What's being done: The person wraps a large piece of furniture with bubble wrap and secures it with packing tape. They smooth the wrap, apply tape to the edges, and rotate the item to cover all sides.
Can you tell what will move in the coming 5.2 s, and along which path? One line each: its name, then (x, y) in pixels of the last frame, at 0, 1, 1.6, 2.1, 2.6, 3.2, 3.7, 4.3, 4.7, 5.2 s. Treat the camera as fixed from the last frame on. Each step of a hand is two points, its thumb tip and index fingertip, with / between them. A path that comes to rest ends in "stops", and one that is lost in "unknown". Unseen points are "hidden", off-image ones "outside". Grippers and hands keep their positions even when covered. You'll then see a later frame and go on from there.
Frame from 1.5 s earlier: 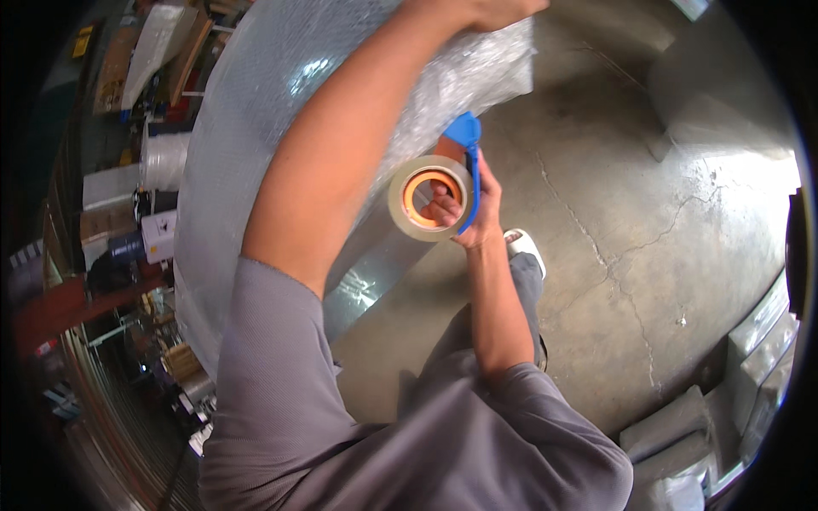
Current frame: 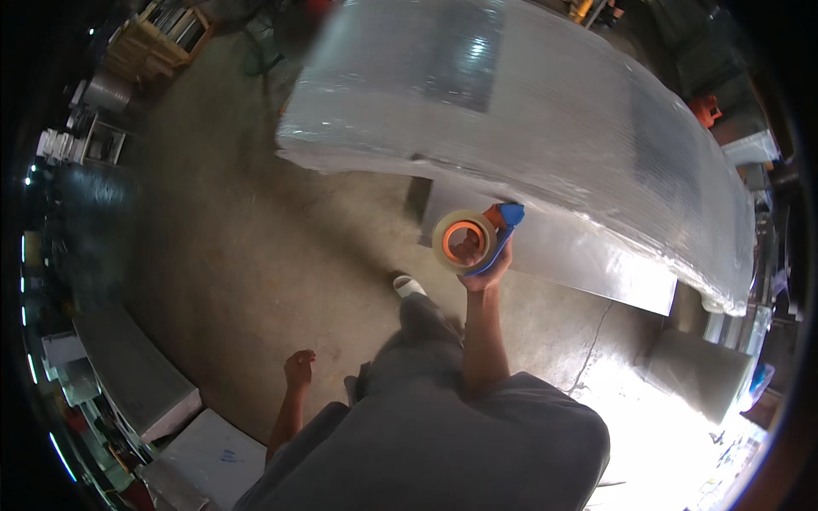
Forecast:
blue and orange tape dispenser with clear tape roll: (476, 239) (291, 196) (299, 143) (306, 120) (285, 94) outside outside outside (637, 35) (746, 178)
left hand: (308, 352)/(313, 355) (290, 119)/(310, 85) (304, 169)/(317, 184) (324, 181)/(311, 205) (326, 138)/(313, 155) (381, 19)/(425, 12) outside outside/(445, 2) (500, 12)/(494, 14) (579, 66)/(572, 66)
right hand: (520, 230)/(488, 225) (330, 198)/(293, 187) (312, 163)/(310, 134) (323, 124)/(325, 119) (287, 78)/(285, 108) outside outside outside (637, 28)/(629, 38) (755, 177)/(746, 184)

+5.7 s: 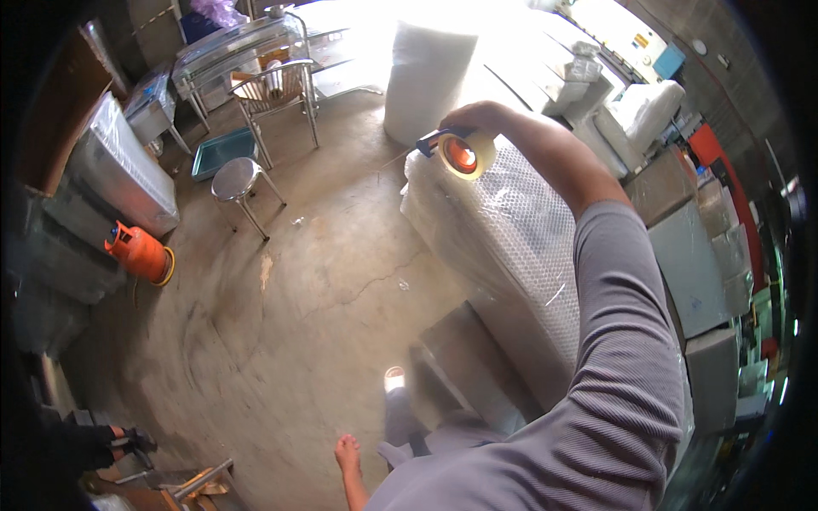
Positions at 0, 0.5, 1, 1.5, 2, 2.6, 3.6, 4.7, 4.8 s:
blue and orange tape dispenser with clear tape roll: (458, 149) (506, 194) (637, 387) (648, 486) outside outside (579, 488) (477, 310) (456, 286)
left hand: (347, 434)/(349, 433) (351, 428)/(351, 425) (404, 391)/(397, 386) (635, 464)/(650, 440) (625, 460)/(640, 433) (621, 453)/(639, 429) (622, 453)/(638, 437) (318, 231)/(323, 220) (299, 224)/(305, 216)
right hand: (460, 142)/(445, 136) (486, 180)/(493, 181) (625, 378)/(636, 390) (647, 483)/(652, 484) outside outside (588, 496)/(588, 488) (501, 321)/(498, 306) (483, 297)/(478, 283)

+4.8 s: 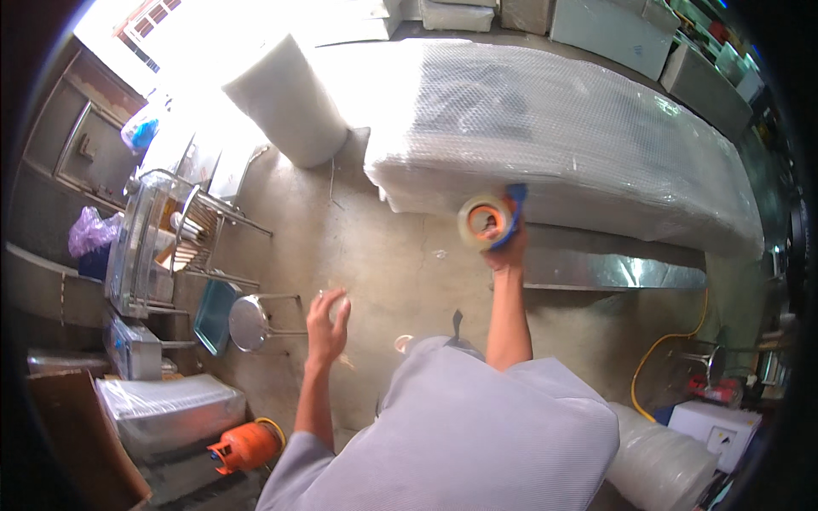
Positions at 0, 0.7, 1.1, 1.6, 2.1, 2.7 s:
blue and orange tape dispenser with clear tape roll: (492, 220) (338, 226) (367, 257) (503, 373) (564, 427) (684, 495)
left hand: (347, 303)/(342, 292) (388, 210)/(408, 174) (398, 194)/(429, 185) (473, 146)/(463, 118) (671, 258)/(672, 245) (720, 375)/(721, 370)
right hand: (517, 207)/(504, 201) (368, 197)/(349, 202) (365, 246)/(368, 269) (521, 367)/(496, 371) (577, 429)/(563, 421) (684, 487)/(676, 500)

